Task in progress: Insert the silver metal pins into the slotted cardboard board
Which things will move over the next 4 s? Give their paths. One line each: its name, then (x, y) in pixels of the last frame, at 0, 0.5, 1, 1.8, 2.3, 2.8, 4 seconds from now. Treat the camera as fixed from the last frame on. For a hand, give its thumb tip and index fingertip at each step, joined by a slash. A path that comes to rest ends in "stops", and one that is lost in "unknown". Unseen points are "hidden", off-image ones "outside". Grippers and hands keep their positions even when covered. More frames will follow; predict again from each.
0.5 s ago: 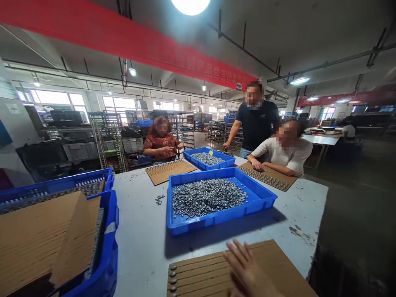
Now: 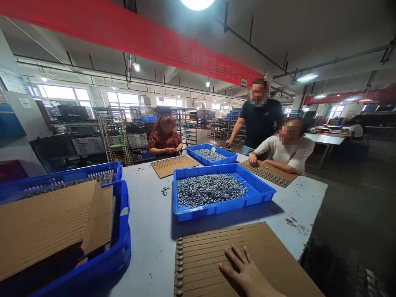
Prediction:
right hand: outside/(220, 267) (229, 282)/(220, 256) outside outside outside outside outside

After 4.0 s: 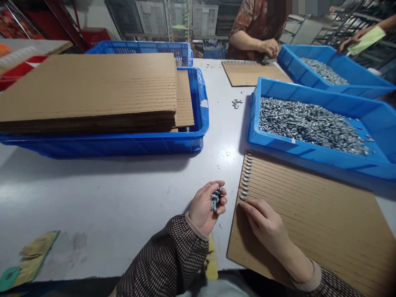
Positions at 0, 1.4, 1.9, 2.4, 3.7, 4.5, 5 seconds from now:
handful of silver metal pins: (215, 200) (222, 207) (220, 211) (222, 209) (226, 214) (214, 204) (218, 211)
left hand: (219, 185)/(222, 184) (237, 201)/(238, 198) (230, 198)/(231, 192) (227, 198)/(232, 193) (237, 202)/(237, 204) (216, 189)/(221, 189) (228, 198)/(231, 191)
right hand: (249, 211)/(239, 207) (241, 207)/(235, 205) (249, 217)/(242, 214) (248, 217)/(239, 211) (242, 207)/(237, 204) (248, 221)/(240, 218) (248, 222)/(239, 218)

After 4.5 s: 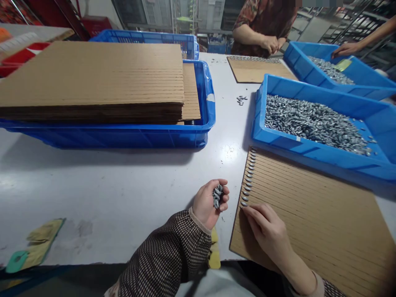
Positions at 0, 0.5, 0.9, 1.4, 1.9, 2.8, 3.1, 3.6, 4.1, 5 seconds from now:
handful of silver metal pins: (217, 196) (222, 203) (224, 203) (224, 206) (212, 194) (222, 205) (220, 204) (222, 202) (218, 203) (219, 205)
silver metal pin: hidden hidden hidden hidden hidden (236, 198) (233, 193) (239, 202) (244, 214) (242, 214)
left hand: (219, 182)/(225, 182) (232, 191)/(234, 185) (235, 194)/(235, 190) (235, 189)/(234, 195) (214, 183)/(219, 180) (235, 192)/(231, 198) (232, 190)/(232, 200) (242, 200)/(234, 203) (224, 187)/(229, 189) (230, 191)/(233, 190)
right hand: (250, 214)/(242, 211) (250, 215)/(241, 211) (246, 204)/(239, 196) (249, 204)/(242, 202) (249, 221)/(242, 218) (244, 211)/(238, 201) (238, 201)/(232, 194) (245, 206)/(243, 208) (254, 221)/(248, 218) (246, 224)/(241, 222)

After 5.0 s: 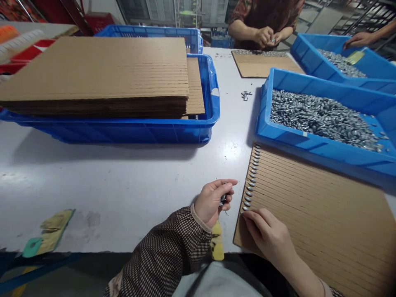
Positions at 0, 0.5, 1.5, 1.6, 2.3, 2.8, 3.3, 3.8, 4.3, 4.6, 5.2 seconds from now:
handful of silver metal pins: (223, 199) (223, 202) (227, 209) (211, 189) (214, 198) (215, 199) (217, 201) (222, 199) (218, 200) stops
left hand: (234, 185)/(237, 184) (237, 188)/(234, 186) (235, 186)/(233, 193) (216, 174)/(220, 178) (225, 183)/(224, 185) (227, 186)/(227, 184) (232, 191)/(230, 190) (239, 201)/(236, 197) (222, 186)/(228, 188) (220, 187)/(221, 184) (227, 188)/(226, 188)
right hand: (249, 218)/(244, 216) (248, 219)/(242, 215) (254, 204)/(250, 198) (261, 210)/(257, 203) (246, 224)/(242, 223) (252, 228)/(241, 222) (252, 226)/(241, 222) (251, 219)/(246, 208) (254, 218)/(251, 211) (252, 235)/(243, 231) (248, 234)/(240, 229)

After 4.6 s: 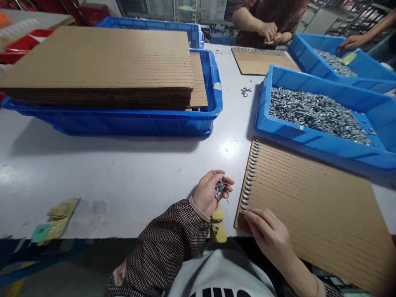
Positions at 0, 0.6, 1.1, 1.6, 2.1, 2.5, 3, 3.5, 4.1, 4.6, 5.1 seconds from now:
handful of silver metal pins: (220, 188) (219, 188) (220, 189) (223, 191) (221, 198) (211, 187) (212, 191) (216, 192) (216, 191) (211, 185) (210, 187)
silver metal pin: hidden hidden hidden hidden hidden hidden hidden hidden (235, 187) (244, 221) (243, 221)
left hand: (222, 175)/(223, 174) (229, 176)/(228, 177) (230, 178)/(229, 178) (239, 189)/(235, 187) (230, 182)/(230, 182) (214, 176)/(215, 175) (216, 182)/(216, 178) (221, 182)/(227, 180) (218, 176)/(225, 175) (212, 178)/(216, 174) (211, 178)/(219, 176)
right hand: (252, 220)/(243, 216) (248, 219)/(240, 215) (248, 219)/(240, 214) (249, 204)/(245, 193) (250, 202)/(247, 199) (251, 229)/(242, 226) (249, 227)/(240, 223) (252, 220)/(245, 211) (243, 191)/(237, 191) (252, 234)/(244, 227) (250, 236)/(239, 228)

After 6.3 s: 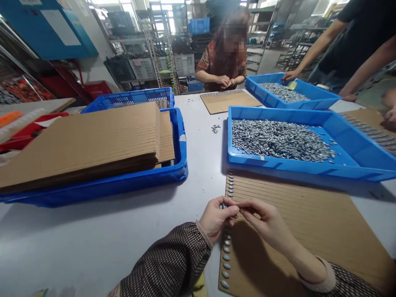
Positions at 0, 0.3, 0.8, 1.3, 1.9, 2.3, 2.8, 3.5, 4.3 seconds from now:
handful of silver metal pins: (223, 207) (223, 194) (212, 178) (215, 182) (217, 186) (217, 185) (218, 187) (212, 180) (214, 183)
silver metal pin: (238, 207) (231, 187) (238, 170) (238, 173) (236, 171) hidden hidden hidden hidden
left hand: (242, 208)/(235, 207) (228, 183)/(230, 184) (212, 170)/(215, 168) (217, 174)/(219, 173) (222, 176)/(224, 174) (224, 176)/(222, 176) (226, 174)/(225, 177) (213, 174)/(213, 172) (219, 171)/(220, 174)
right hand: (242, 210)/(238, 209) (238, 190)/(232, 189) (243, 172)/(239, 173) (242, 174)/(238, 175) (241, 173)/(237, 175) (236, 174)/(232, 171) (229, 175)/(227, 174) (234, 176)/(232, 178) (233, 178)/(231, 177)

